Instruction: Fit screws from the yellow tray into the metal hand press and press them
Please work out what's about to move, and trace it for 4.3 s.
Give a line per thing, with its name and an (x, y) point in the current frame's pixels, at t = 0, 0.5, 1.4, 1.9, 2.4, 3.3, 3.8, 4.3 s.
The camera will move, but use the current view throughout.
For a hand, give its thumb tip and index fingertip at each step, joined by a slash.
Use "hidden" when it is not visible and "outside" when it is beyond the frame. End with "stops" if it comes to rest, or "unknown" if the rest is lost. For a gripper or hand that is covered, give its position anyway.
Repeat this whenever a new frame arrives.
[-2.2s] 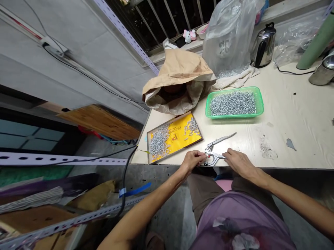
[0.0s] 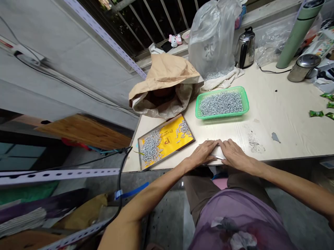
metal hand press: (216, 152) (217, 151) (205, 151) (206, 152) (204, 152) (205, 150) stops
small silver screw: hidden hidden hidden hidden hidden (192, 152) (201, 156) (200, 158)
left hand: (217, 158)/(220, 143) (219, 155)/(218, 150) (231, 170)/(228, 154) (222, 165)/(223, 158) (163, 148)/(165, 150) (194, 152)/(193, 153) (203, 156)/(199, 159) (202, 159)/(198, 162)
right hand: (223, 158)/(218, 142) (222, 153)/(221, 152) (212, 138)/(211, 137) (191, 145)/(192, 148) (205, 117)/(206, 114) (216, 156)/(214, 154) stops

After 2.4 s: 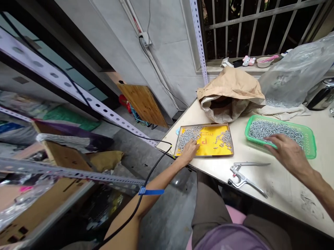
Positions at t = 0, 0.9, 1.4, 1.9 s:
small silver screw: hidden (230, 168) (234, 177) (232, 178)
left hand: (197, 147)/(197, 150) (234, 170)/(228, 169) (238, 178)/(231, 178) (234, 180)/(227, 181)
right hand: (265, 144)/(262, 140) (252, 187)/(249, 182) stops

